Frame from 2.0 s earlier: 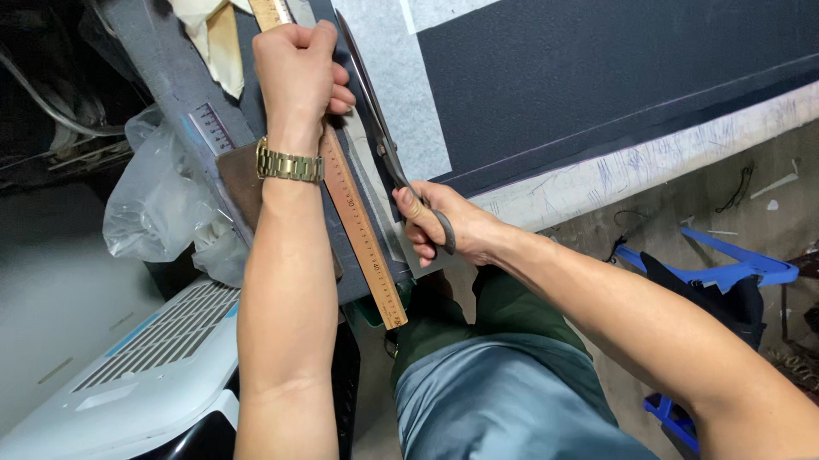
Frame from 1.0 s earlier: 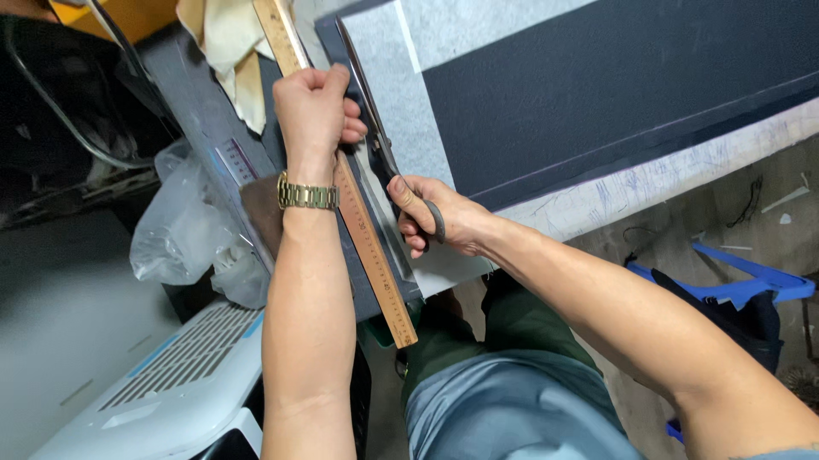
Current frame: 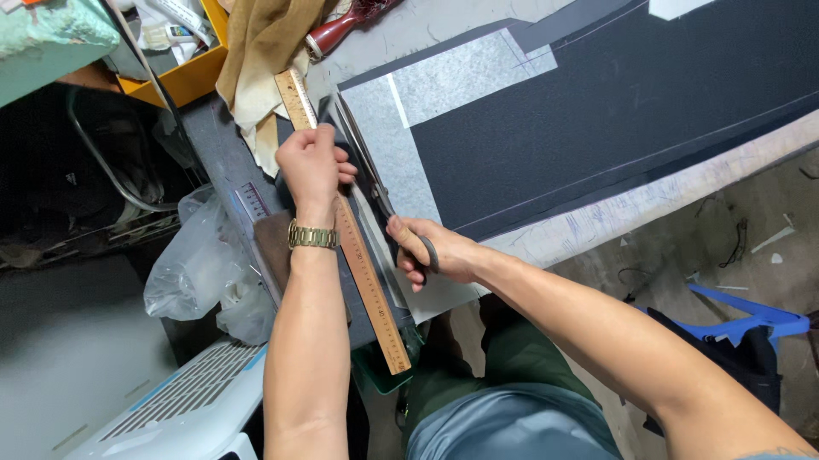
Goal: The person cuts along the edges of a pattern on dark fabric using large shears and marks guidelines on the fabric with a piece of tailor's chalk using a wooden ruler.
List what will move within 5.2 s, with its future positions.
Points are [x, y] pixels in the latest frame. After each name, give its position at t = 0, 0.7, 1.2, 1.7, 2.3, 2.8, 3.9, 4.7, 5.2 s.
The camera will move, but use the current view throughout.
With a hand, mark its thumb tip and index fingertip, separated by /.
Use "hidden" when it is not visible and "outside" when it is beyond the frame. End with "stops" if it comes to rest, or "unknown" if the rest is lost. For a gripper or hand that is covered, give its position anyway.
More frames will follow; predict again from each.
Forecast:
large metal tailor's shears: [380, 192] [517, 233] [728, 243] outside outside outside outside outside outside
left hand: [333, 132]/[341, 141] [447, 389]/[442, 403] [475, 356]/[471, 357] [760, 259]/[752, 254] outside outside [815, 40]/[816, 27] [812, 43]/[809, 32] [811, 43]/[810, 31]
right hand: [388, 216]/[386, 248] [519, 288]/[518, 288] [714, 300]/[706, 294] outside outside outside outside outside outside

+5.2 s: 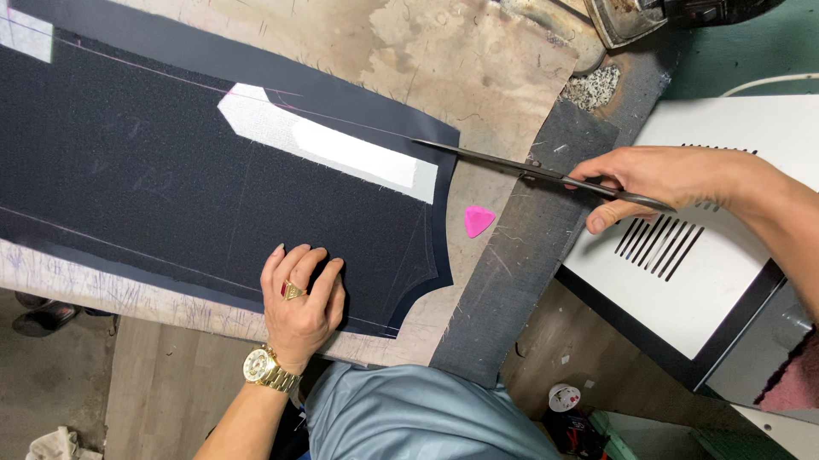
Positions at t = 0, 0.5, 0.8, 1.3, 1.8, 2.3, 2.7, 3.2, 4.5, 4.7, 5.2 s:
large metal tailor's shears: [532, 170] [516, 166] [516, 166] [488, 160] [482, 158] [452, 148] [451, 149] [506, 179] [423, 147] stops
dark fabric panel with white interfacing: [154, 166] [154, 166] [154, 166] [154, 166] [154, 166] [154, 166] [154, 166] [154, 166] [102, 163] [105, 164] [110, 166]
left hand: [334, 272]/[340, 261] [334, 270]/[340, 258] [333, 269]/[339, 258] [331, 268]/[337, 258] [329, 266]/[335, 258] [329, 268]/[334, 258] [331, 269]/[335, 258] [346, 241]/[352, 231] [365, 201]/[368, 187] [366, 203]/[370, 187] [370, 204]/[374, 188]
right hand: [584, 231]/[568, 195] [564, 231]/[552, 201] [563, 227]/[563, 206] [531, 225]/[539, 198] [524, 221]/[543, 199] [495, 212]/[501, 183] [492, 211]/[507, 191] [556, 253]/[541, 223] [461, 208]/[473, 201] [463, 206]/[476, 198] [464, 210]/[484, 200]

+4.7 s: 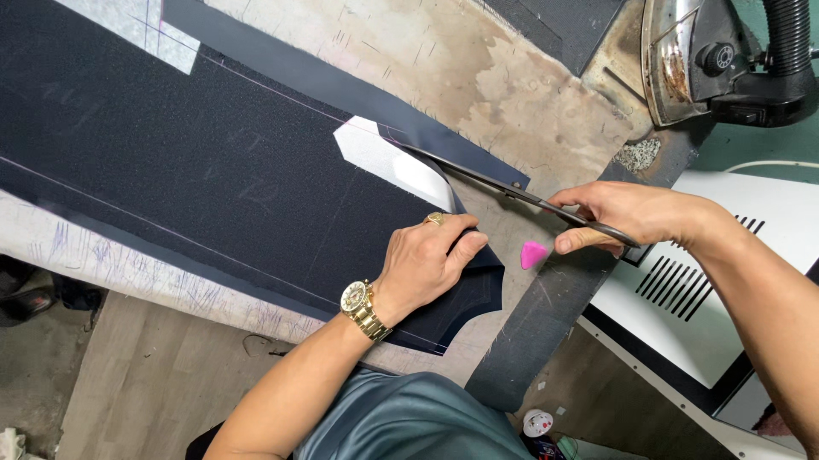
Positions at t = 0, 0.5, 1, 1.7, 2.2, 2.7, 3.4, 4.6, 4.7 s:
large metal tailor's shears: [516, 192] [514, 192] [515, 197] [505, 196] [502, 203] [496, 211] [490, 215] [476, 224] [474, 225]
left hand: [480, 239]/[472, 223] [481, 240]/[473, 224] [478, 241]/[471, 225] [450, 252]/[448, 238] [446, 254]/[448, 239] [415, 264]/[422, 249] [411, 252]/[425, 246] [406, 253]/[422, 248] [404, 254]/[420, 248]
right hand: [553, 248]/[552, 240] [552, 252]/[559, 243] [552, 257]/[570, 245] [538, 260]/[561, 251] [526, 266]/[549, 257] [523, 275]/[549, 270] [512, 283]/[526, 270] [487, 290]/[512, 287] [486, 291]/[506, 288]

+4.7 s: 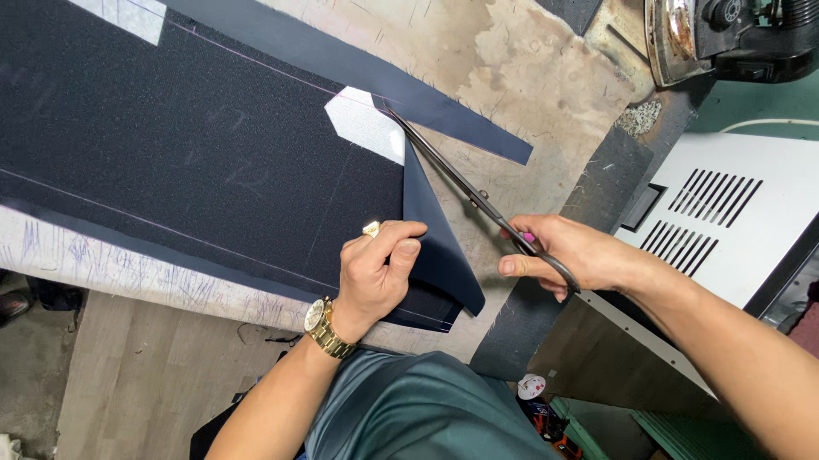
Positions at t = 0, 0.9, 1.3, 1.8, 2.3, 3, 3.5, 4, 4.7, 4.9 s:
large metal tailor's shears: [480, 201] [461, 213] [456, 219] [444, 212] [431, 216] [430, 219] [488, 159] [489, 140] [476, 137] [477, 137]
dark fabric panel with white interfacing: [218, 156] [219, 152] [216, 152] [215, 149] [214, 148] [210, 143] [184, 156] [202, 151] stops
left hand: [413, 236]/[428, 228] [387, 237]/[409, 233] [378, 234]/[403, 231] [362, 237]/[391, 234] [358, 231]/[389, 230] [357, 229]/[388, 231] [433, 225]/[436, 223] [482, 224]/[467, 217] [476, 220]/[467, 214] [475, 220]/[466, 215]
right hand: [496, 268]/[514, 263] [462, 285]/[474, 271] [456, 289]/[466, 282] [437, 284]/[452, 269] [420, 284]/[436, 276] [429, 282]/[438, 281] [531, 216]/[525, 210] [536, 197]/[539, 187] [524, 194]/[517, 179] [526, 194]/[521, 182]

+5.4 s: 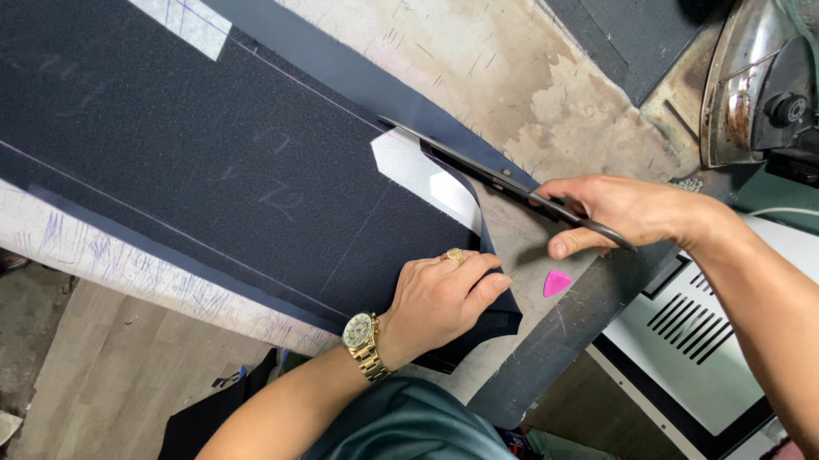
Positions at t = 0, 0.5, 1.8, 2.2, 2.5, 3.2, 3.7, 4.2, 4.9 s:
large metal tailor's shears: [504, 180] [489, 173] [446, 153] [429, 145] [425, 145] [395, 125] [380, 119] [353, 104] [381, 117]
dark fabric panel with white interfacing: [246, 170] [252, 170] [249, 166] [250, 166] [248, 165] [247, 167] [248, 169] [249, 164] [281, 195]
left hand: [502, 278]/[495, 267] [501, 276]/[495, 262] [495, 286]/[491, 267] [487, 288]/[485, 271] [485, 290]/[485, 271] [467, 324]/[467, 297] [461, 329]/[461, 300] [456, 325]/[458, 299] [505, 332]/[519, 272]
right hand: [548, 257]/[535, 226] [525, 247]/[528, 222] [474, 235]/[485, 202] [455, 223]/[470, 195] [453, 225]/[475, 203] [424, 208]/[443, 186] [412, 203]/[439, 187] [377, 184]/[410, 173] [429, 190]/[453, 192]

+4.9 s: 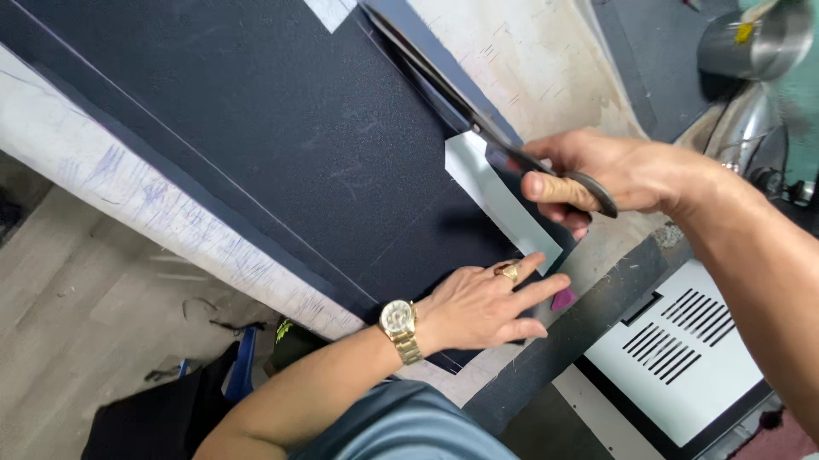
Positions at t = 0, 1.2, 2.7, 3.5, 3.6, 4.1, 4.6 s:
large metal tailor's shears: [479, 123] [350, 120] outside outside outside outside outside
left hand: [543, 333]/[561, 281] outside outside outside outside outside outside
right hand: [517, 193]/[523, 200] [293, 159]/[291, 191] outside [381, 245]/[385, 165] [385, 156]/[386, 147] [362, 11]/[408, 60] [374, 4]/[410, 61]

